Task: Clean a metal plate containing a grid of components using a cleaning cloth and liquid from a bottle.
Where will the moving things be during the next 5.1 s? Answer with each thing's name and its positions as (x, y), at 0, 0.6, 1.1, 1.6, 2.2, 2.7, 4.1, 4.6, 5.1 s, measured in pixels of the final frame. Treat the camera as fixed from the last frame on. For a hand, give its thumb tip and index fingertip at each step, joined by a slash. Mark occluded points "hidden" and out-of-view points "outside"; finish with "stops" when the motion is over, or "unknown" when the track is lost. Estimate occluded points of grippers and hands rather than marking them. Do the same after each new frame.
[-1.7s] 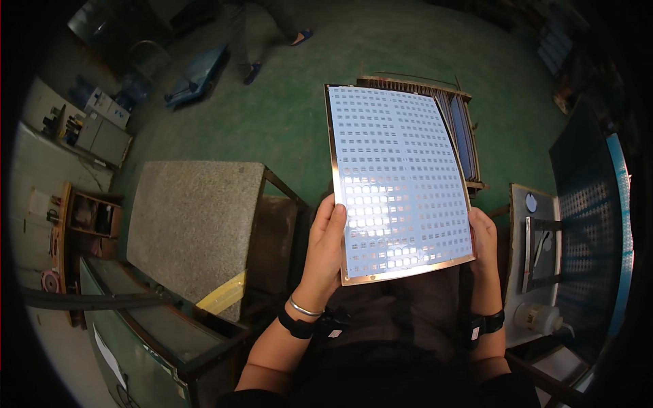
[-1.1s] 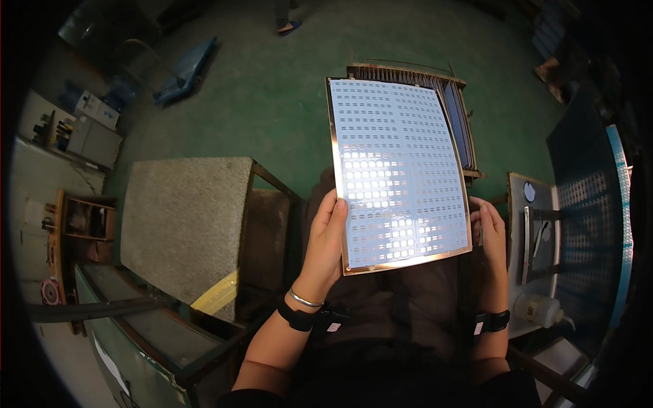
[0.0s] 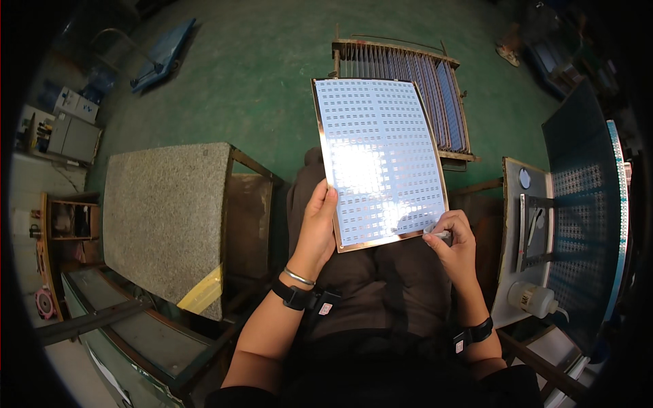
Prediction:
small white cleaning cloth: (439, 234) (445, 261) (496, 258) hidden hidden (480, 262) (449, 227) (447, 253) (429, 260)
translucent plastic squeeze bottle: (533, 298) (533, 298) (533, 298) (533, 298) (536, 298) (433, 258) (372, 262) (178, 219) (176, 219)
left hand: (333, 188)/(344, 177) (335, 190)/(346, 182) (311, 215)/(315, 200) (316, 223)/(326, 215) (333, 233)/(343, 223) (421, 302)/(439, 244) (375, 279)/(365, 231) (194, 220)/(158, 215) (194, 244)/(166, 244)
right hand: (427, 237)/(436, 234) (443, 252)/(447, 244) (502, 259)/(505, 246) (578, 301)/(582, 295) (575, 295)/(577, 291) (485, 283)/(487, 273) (466, 225)/(455, 213) (440, 254)/(446, 249) (424, 260)/(431, 258)

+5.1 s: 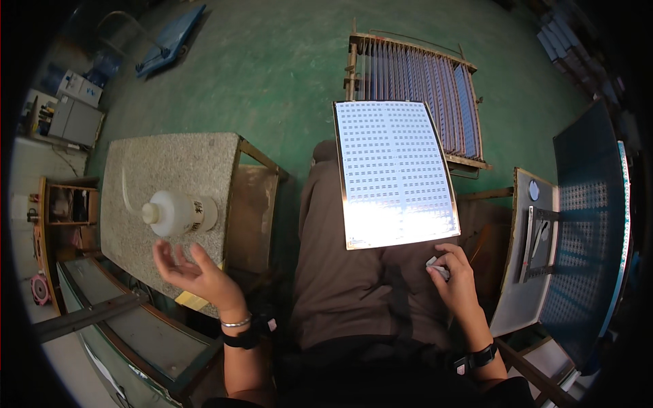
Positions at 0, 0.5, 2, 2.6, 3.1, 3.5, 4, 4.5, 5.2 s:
copper-edged plate with blue component grid: (397, 169) (398, 167) (404, 161) (405, 160) (405, 162) (405, 157) (403, 164) stops
small white cleaning cloth: (438, 267) (394, 238) (370, 237) (373, 249) (372, 232) (371, 232) (370, 233) (369, 233) (481, 219)
left hand: (198, 241)/(167, 240) (348, 218)/(351, 220) (367, 212)/(375, 216) (367, 214)/(376, 216) (368, 214)/(377, 216) (366, 213)/(375, 214) (367, 213)/(376, 214) (366, 212)/(374, 213) (361, 212)/(367, 210)
right hand: (433, 267)/(440, 265) (385, 239)/(392, 234) (373, 247)/(372, 236) (376, 249)/(375, 240) (377, 243)/(377, 236) (379, 250)/(378, 242) (376, 247)/(376, 240) (373, 242)/(375, 237) (490, 215)/(484, 215)

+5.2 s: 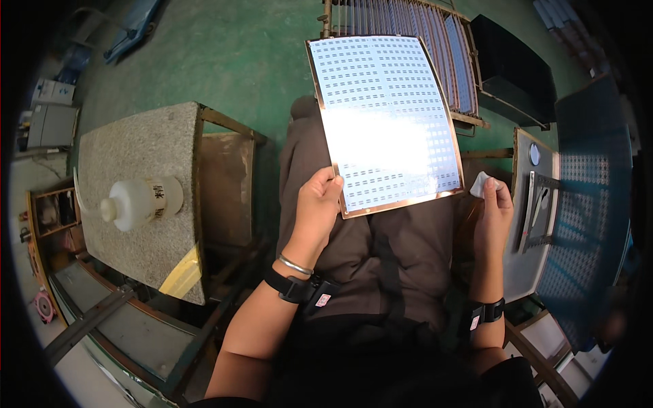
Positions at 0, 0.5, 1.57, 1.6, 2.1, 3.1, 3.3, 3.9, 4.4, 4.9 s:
copper-edged plate with blue component grid: (388, 120) (388, 124) (426, 144) (427, 144) (431, 155) (440, 190) (427, 170) (419, 167) (397, 155) (389, 156)
small white cleaning cloth: (480, 185) (487, 182) (497, 178) (496, 180) hidden hidden hidden hidden (491, 190) (400, 259)
left hand: (341, 178)/(349, 174) (335, 180)/(343, 176) (354, 224)/(361, 216) (354, 224)/(361, 217) (344, 226)/(349, 220) (361, 170)/(358, 147) (366, 170)/(351, 122) (353, 175)/(346, 131) (336, 161)/(339, 134) (340, 235)/(350, 208)
right hand: (490, 181)/(483, 180) (497, 173)/(490, 172) (501, 168)/(497, 162) (501, 170)/(497, 163) (511, 178)/(502, 175) (519, 193)/(528, 191) (497, 184)/(503, 181) (487, 185)/(492, 179) (481, 183)/(486, 168) (406, 260)/(397, 247)

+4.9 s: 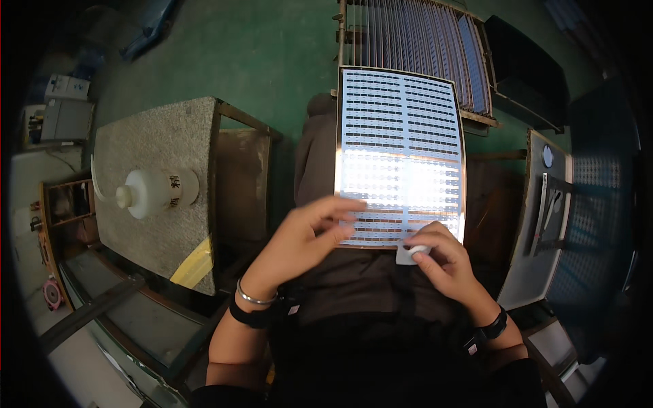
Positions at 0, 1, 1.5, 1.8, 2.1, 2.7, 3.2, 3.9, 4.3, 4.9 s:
copper-edged plate with blue component grid: (402, 153) (402, 153) (402, 148) (402, 148) (402, 149) (403, 148) (403, 148) (407, 137) stops
small white cleaning cloth: (410, 254) (366, 295) (399, 245) (397, 248) (419, 231) (445, 219) (420, 223) (383, 228) (383, 228) (354, 213)
left hand: (351, 229)/(361, 201) (364, 289)/(362, 287) (343, 253)/(340, 256) (346, 250)/(343, 253) (346, 249)/(343, 251) unknown
right hand: (417, 256)/(408, 242) (370, 304)/(379, 294) (389, 252)/(397, 242) (386, 255)/(391, 244) (413, 227)/(420, 224) (444, 209)/(447, 209) (387, 239)/(392, 230) (384, 241)/(377, 231) (386, 239)/(377, 232) (372, 222)/(358, 213)

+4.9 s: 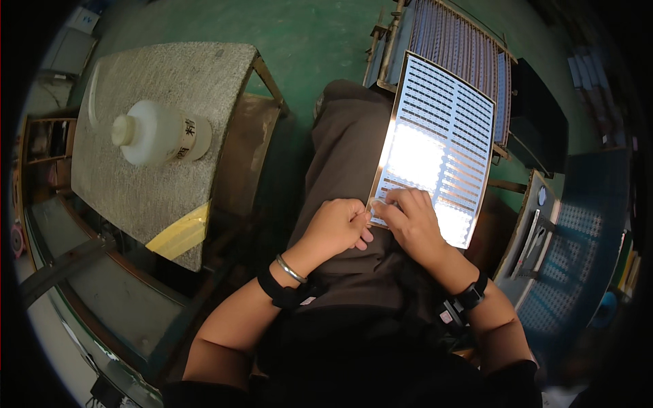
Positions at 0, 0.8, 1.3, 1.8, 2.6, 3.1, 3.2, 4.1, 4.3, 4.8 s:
small white cleaning cloth: (375, 207) (379, 220) (377, 212) (382, 221) (377, 219) (393, 218) (382, 217) (376, 216) stops
right hand: (391, 220)/(381, 208) (396, 223)/(386, 216) (395, 221)/(387, 215) (397, 226)/(386, 218) (392, 225)/(384, 217) (398, 229)/(394, 222) (392, 225)/(389, 215) (395, 226)/(388, 218) (390, 222)/(384, 216) (390, 227)/(386, 221)

